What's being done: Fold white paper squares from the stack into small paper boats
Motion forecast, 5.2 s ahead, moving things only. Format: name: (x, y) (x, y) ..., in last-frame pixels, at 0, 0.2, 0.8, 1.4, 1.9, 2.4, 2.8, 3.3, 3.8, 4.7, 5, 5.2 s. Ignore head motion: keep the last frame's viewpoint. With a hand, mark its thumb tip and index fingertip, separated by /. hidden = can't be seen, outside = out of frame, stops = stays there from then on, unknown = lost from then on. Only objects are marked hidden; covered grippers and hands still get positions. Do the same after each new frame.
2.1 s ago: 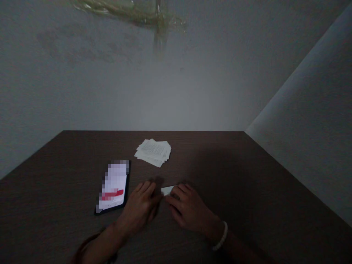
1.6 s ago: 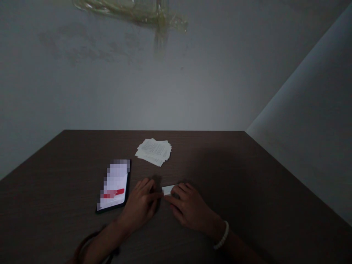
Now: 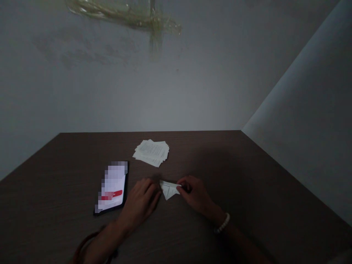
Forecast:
left hand: (158, 193)/(158, 192) (165, 200)/(166, 196) (165, 200)/(168, 197) (165, 205)/(170, 202) (165, 207)/(171, 204) (165, 208)/(175, 200) (166, 208)/(176, 197) (165, 208)/(177, 197) (166, 209)/(176, 196) (163, 205)/(173, 195) (153, 194)/(164, 185) (155, 189)/(162, 180)
right hand: (179, 187)/(178, 186) (178, 186)/(178, 185) (181, 196)/(176, 193) (177, 196)/(175, 197) (175, 194)/(174, 194) (176, 192)/(176, 190) (185, 197)/(177, 197) (183, 197)/(175, 197) (183, 199)/(174, 196) (178, 195)/(177, 197) (176, 193)/(177, 194) (176, 192)/(175, 191)

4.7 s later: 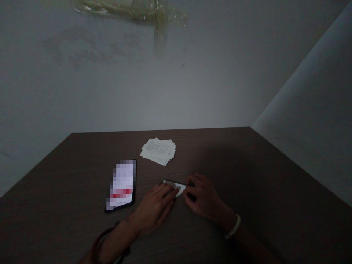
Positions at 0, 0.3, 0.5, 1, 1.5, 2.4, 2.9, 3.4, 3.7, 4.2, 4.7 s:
folded white paper: (176, 189) (176, 191) (175, 190) (176, 190) (178, 190) (176, 195) stops
left hand: (172, 203)/(181, 194) (161, 193)/(173, 184) (164, 187)/(170, 178) (165, 188)/(170, 183) (168, 191)/(174, 187) (168, 192)/(171, 195) (166, 195)/(170, 195) (166, 194)/(170, 195) (165, 196)/(169, 198) (168, 205)/(170, 203) (167, 203)/(169, 203)
right hand: (186, 194)/(186, 195) (185, 192)/(186, 192) (185, 191)/(184, 190) (185, 189)/(184, 189) (185, 189)/(179, 177) (182, 193)/(183, 192) (184, 193)/(184, 193) (180, 193)/(185, 194) (179, 194)/(176, 195) (179, 196)/(172, 194) (193, 192)/(184, 191)

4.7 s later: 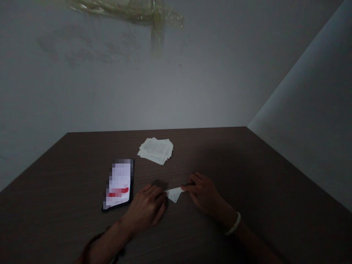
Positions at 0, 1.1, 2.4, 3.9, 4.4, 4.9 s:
folded white paper: (174, 194) (172, 185) (173, 188) (173, 191) (175, 191) (173, 189)
left hand: (164, 201)/(166, 201) (161, 192)/(166, 190) (164, 190)/(165, 189) (163, 190)/(167, 188) (164, 192)/(164, 196) (165, 191)/(165, 196)
right hand: (190, 190)/(181, 190) (183, 187)/(180, 192) (177, 192)/(175, 193) (177, 194)/(169, 186) (176, 192)/(173, 186) (176, 189)/(177, 189)

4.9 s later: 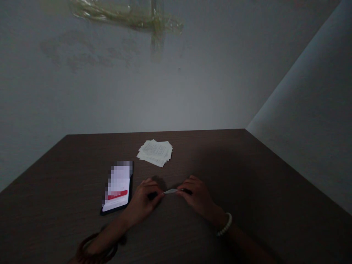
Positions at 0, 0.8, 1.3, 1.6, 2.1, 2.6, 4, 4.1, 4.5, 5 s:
right hand: (175, 191)/(176, 192) (176, 194)/(175, 182) (175, 196)/(172, 191) (175, 199)/(168, 197) (174, 200)/(167, 198) stops

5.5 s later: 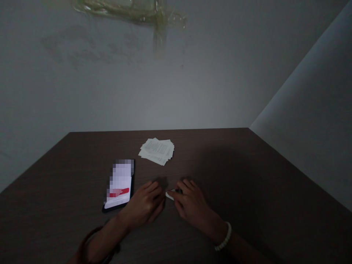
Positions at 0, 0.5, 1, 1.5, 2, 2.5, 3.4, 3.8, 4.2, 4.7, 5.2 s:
folded white paper: (171, 194) (173, 194) (177, 200) (177, 200) (175, 197) stops
left hand: (163, 200)/(163, 202) (163, 200)/(167, 197) (171, 209)/(171, 208) (174, 216)/(175, 208) (171, 210)/(175, 201) (168, 201)/(170, 206) (165, 198)/(167, 201) (164, 195)/(164, 196) (160, 192)/(164, 194) (159, 197)/(168, 199) (157, 198)/(167, 198)
right hand: (175, 199)/(167, 194) (178, 197)/(171, 191) (179, 195)/(172, 189) (181, 202)/(173, 189) (180, 203)/(175, 189) (177, 196)/(181, 193) (177, 199)/(176, 199) (176, 203)/(170, 199) stops

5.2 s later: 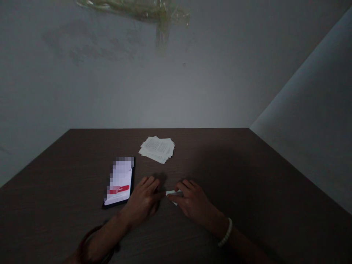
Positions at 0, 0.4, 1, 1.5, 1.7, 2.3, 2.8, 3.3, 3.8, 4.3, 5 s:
folded white paper: (174, 196) (174, 196) (174, 196) (175, 196) (175, 196) (174, 197) (172, 190) (168, 191) (167, 188) (167, 188) (165, 186)
left hand: (157, 196)/(166, 196) (158, 196)/(164, 198) (160, 198)/(163, 199) (165, 194)/(163, 197) (165, 193)/(168, 191) (165, 194)/(167, 193) (160, 188)/(163, 189) (159, 185)/(161, 185) (160, 188)/(162, 186) (160, 189)/(164, 186) (162, 186)/(164, 180)
right hand: (175, 200)/(168, 198) (175, 199)/(168, 197) (177, 200)/(169, 198) (185, 193)/(183, 188) (184, 193)/(183, 191) (183, 193)/(184, 194) (182, 189)/(181, 190) (174, 197)/(175, 198) (170, 201)/(170, 200) (171, 195)/(169, 192) (172, 195)/(167, 192)

